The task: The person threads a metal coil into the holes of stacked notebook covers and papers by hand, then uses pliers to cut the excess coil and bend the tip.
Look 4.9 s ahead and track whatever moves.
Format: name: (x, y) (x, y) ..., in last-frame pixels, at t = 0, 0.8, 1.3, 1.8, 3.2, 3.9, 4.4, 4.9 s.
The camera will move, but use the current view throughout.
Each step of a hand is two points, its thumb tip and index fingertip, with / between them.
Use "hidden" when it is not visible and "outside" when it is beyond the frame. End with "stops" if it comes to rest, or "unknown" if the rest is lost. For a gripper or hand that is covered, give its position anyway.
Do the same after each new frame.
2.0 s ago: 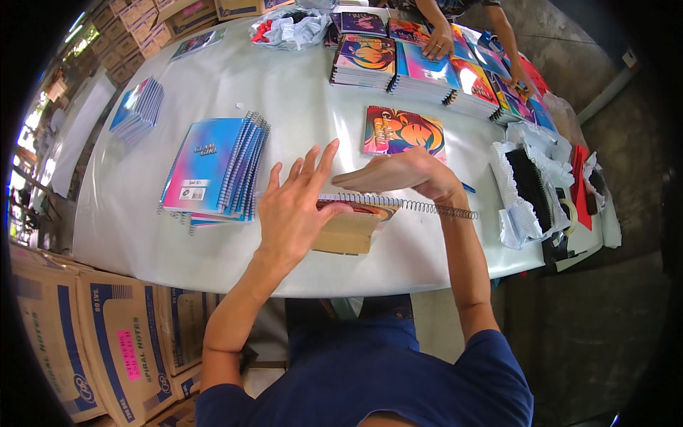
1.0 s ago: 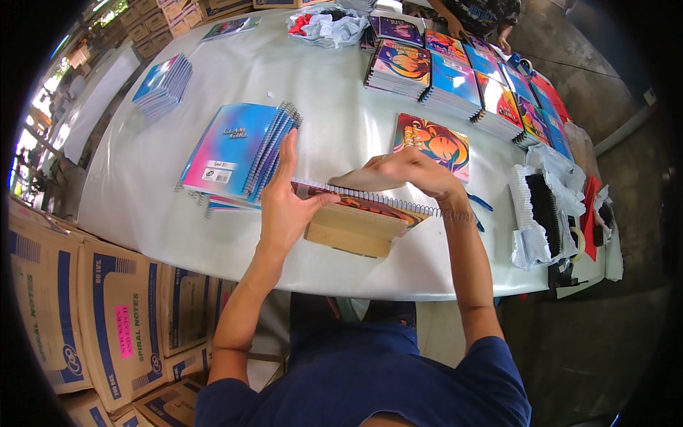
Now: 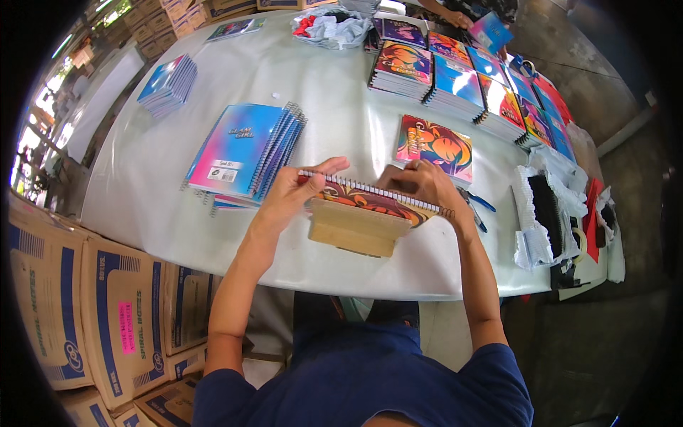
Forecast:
Glam Girl notebook: (371, 199) (356, 183) (351, 177) (233, 116) (240, 142) stops
Glam Girl notebook: (435, 146) (435, 146) (435, 146) (435, 146) (443, 145) (386, 198) (366, 206) (366, 203)
black metal coil: (376, 191) (396, 191) (379, 185) (223, 90) (213, 138) stops
brown rubbing pad: (397, 178) (410, 194) stops
blue-handled cutting pliers: (474, 205) (431, 252) (423, 240) (491, 203) stops
left hand: (323, 172)/(328, 148) (385, 230)/(400, 194) (353, 200)/(373, 168) (195, 134)/(186, 97) (310, 128)/(309, 89) (326, 177)/(339, 149) (314, 198)/(303, 156) (281, 202)/(259, 156)
right hand: (394, 201)/(393, 185) (418, 255)/(423, 230) (419, 242)/(412, 230) (454, 182)/(472, 155) (462, 156)/(479, 155) (416, 223)/(430, 209) (403, 238)/(411, 207) (521, 194)/(529, 193)

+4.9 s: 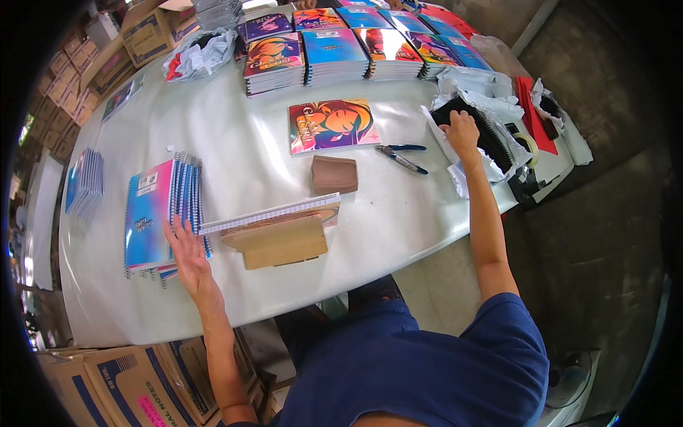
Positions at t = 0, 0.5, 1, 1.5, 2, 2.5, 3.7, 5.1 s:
black metal coil: hidden hidden (381, 167) (366, 187) (365, 210) (371, 210) (360, 206) (304, 211)
brown rubbing pad: (334, 175) (334, 175) (334, 175) (334, 175) (336, 174) (332, 176) (321, 192) (275, 198)
left hand: (194, 258)/(166, 222) (192, 246)/(157, 220) (322, 210)/(304, 160) (326, 206)/(321, 173) (350, 222)/(347, 173) (351, 230)/(350, 175) (305, 221)/(265, 151) (252, 226)/(189, 176)
right hand: (443, 125)/(451, 120) (448, 118)/(451, 118) (376, 168)/(369, 158) (357, 198)/(357, 186) (348, 177)/(352, 171) (344, 190)/(318, 171) (333, 177)/(315, 181) (272, 183)/(272, 187)

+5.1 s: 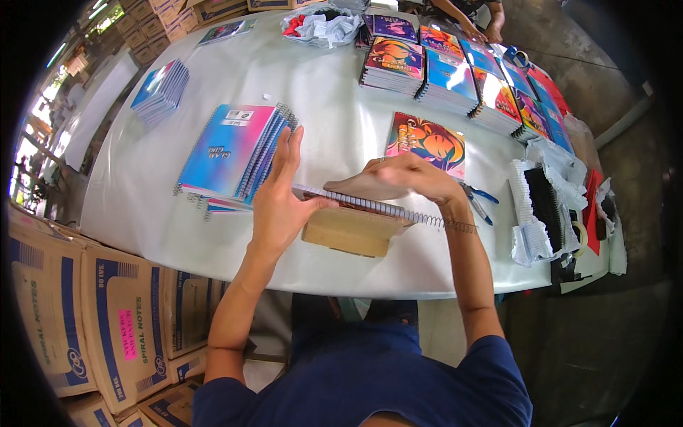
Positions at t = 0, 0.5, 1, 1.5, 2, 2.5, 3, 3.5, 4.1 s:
Glam Girl notebook: (354, 206) (359, 202) (359, 201) (359, 204) (304, 157) (344, 180) (326, 160) (223, 141) (227, 143)
black metal coil: (390, 210) (372, 198) (368, 196) (368, 198) (310, 125) (391, 192) (335, 145) (257, 137) (263, 141)
brown rubbing pad: (363, 187) (345, 178) (337, 176) (401, 177) (409, 183) stops
blue-handled cutting pliers: (476, 199) (476, 199) (476, 199) (476, 199) (475, 197) (405, 249) (438, 214) (485, 210) (485, 210)
left hand: (336, 201)/(302, 127) (326, 196)/(275, 135) (322, 195)/(270, 139) (298, 196)/(321, 164) (249, 153)/(244, 107) (372, 227)/(378, 193) (314, 168)/(312, 128) (254, 196)/(253, 153) (334, 161)/(324, 110)
right hand: (376, 173)/(367, 176) (362, 163)/(349, 166) (340, 166)/(345, 171) (398, 185)/(406, 174) (467, 209)/(474, 189) (395, 259)/(396, 235) (432, 216)/(423, 202) (459, 154)/(454, 138) (449, 142)/(452, 124)

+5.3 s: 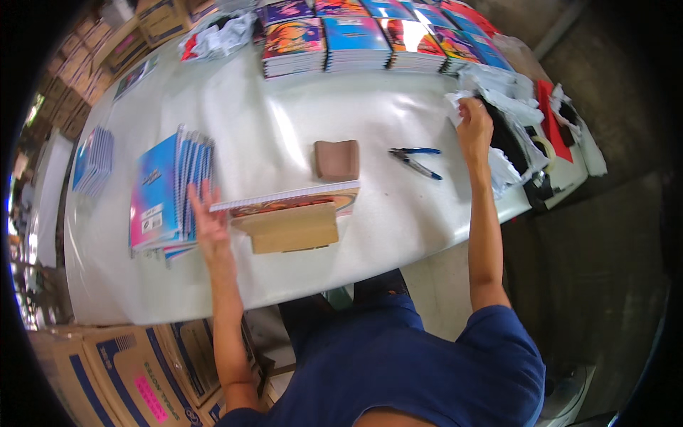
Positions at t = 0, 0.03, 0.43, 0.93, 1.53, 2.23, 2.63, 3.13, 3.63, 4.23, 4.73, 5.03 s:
black metal coil: hidden hidden hidden (435, 133) (373, 185) (388, 200) (388, 195) (375, 180) (346, 180) (317, 189) (302, 186) (291, 187)
brown rubbing pad: (336, 160) (336, 160) (336, 160) (336, 160) (336, 160) (362, 180) (343, 179) (338, 170) (323, 168) (277, 184) (262, 178) (253, 175)
left hand: (218, 236)/(192, 186) (215, 236)/(189, 188) (192, 234)/(169, 197) (308, 204)/(263, 145) (350, 197)/(345, 158) (343, 204)/(326, 137) (344, 202)/(314, 134) (336, 199)/(303, 134) (308, 200)/(274, 137) (275, 206)/(235, 148) (250, 206)/(193, 169) (247, 204)/(194, 170)
right hand: (465, 117)/(459, 102) (468, 118)/(466, 105) (475, 114)/(475, 115) (433, 126)/(424, 117) (372, 188)/(367, 184) (385, 168)/(356, 167) (369, 163)/(346, 169) (348, 163)/(337, 167) (336, 155)/(320, 159) (296, 167)/(289, 173) (272, 167)/(275, 171) (257, 160)/(261, 173)

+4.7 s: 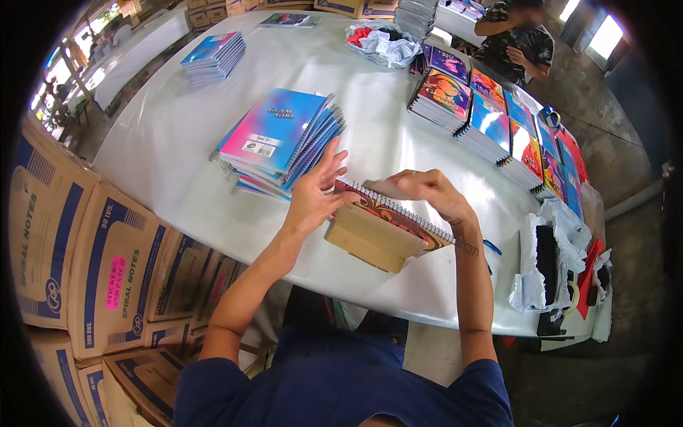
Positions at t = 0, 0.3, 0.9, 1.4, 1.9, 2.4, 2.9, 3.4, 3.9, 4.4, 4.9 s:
Glam Girl notebook: (393, 217) (392, 217) (378, 162) (378, 194) (372, 196) (264, 61) (268, 86) (267, 133) (272, 141) (278, 154) (269, 179)
black metal coil: (411, 216) (404, 211) (384, 141) (411, 212) (404, 216) (248, 36) (202, 85) (233, 130) (233, 136) (240, 146) (234, 157)
brown rubbing pad: (390, 189) (387, 181) (453, 197) stops
blue-handled cutting pliers: (489, 252) (489, 252) (476, 240) (420, 270) (400, 275) (365, 196) (387, 198) stops
slotted wooden stand: (374, 239) (374, 239) (374, 239) (374, 239) (374, 239) (406, 205) (426, 195) stops
stack of blue and pink spiral notebooks: (279, 145) (279, 145) (279, 145) (279, 145) (279, 145) (279, 145) (279, 145) (277, 148) (277, 151) (282, 160) (279, 187)
left hand: (360, 201)/(332, 138) (358, 198)/(332, 139) (323, 125)/(342, 93) (390, 243)/(409, 213) (374, 228)/(400, 203) (205, 78)/(213, 41) (216, 63)/(237, 50) (250, 89)/(269, 111) (231, 102)/(254, 118) (241, 122)/(264, 137) (177, 128)/(190, 120)
right hand: (404, 187)/(394, 190) (398, 174)/(384, 184) (462, 239)/(478, 215) (414, 275)/(426, 255) (394, 267)/(386, 271) (353, 204)/(372, 185) (297, 112)/(288, 85) (352, 128)/(344, 134) (359, 117)/(328, 124) (344, 137)/(328, 141) (388, 155)/(383, 151)

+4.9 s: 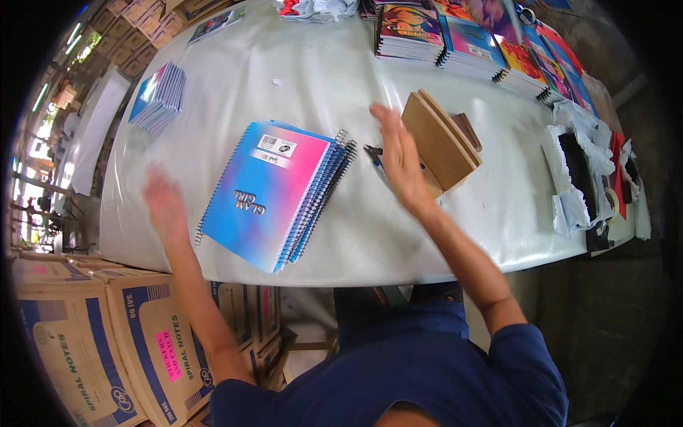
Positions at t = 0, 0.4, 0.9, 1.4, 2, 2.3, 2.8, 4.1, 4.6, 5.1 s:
Glam Girl notebook: (263, 195) (264, 194) (264, 189) (248, 190) (249, 203) (254, 197) (249, 194) (258, 197) (255, 206) (274, 198)
blue-handled cutting pliers: (379, 159) (379, 159) (379, 159) (379, 159) (379, 159) (379, 159) (379, 159) (397, 166) (396, 186) (404, 215)
stack of blue and pink spiral notebooks: (276, 199) (279, 199) (281, 195) (268, 193) (272, 207) (274, 201) (270, 199) (293, 205) (292, 211) (304, 208)
left hand: (152, 186)/(162, 170) (229, 245)/(229, 222) (159, 189)/(164, 177) (242, 137)/(252, 147) (256, 146)/(263, 156) (254, 145)/(262, 156) (249, 140)/(257, 154) (316, 159)/(320, 114) (332, 186)/(323, 154) (391, 139)/(360, 160)
right hand: (379, 117)/(372, 111) (314, 103)/(324, 140) (366, 183)/(368, 180) (337, 172)/(350, 171) (348, 211)/(351, 202) (337, 214)/(331, 206) (330, 210)/(328, 203) (393, 180)/(395, 158) (382, 205)/(394, 185) (407, 204)/(377, 224)

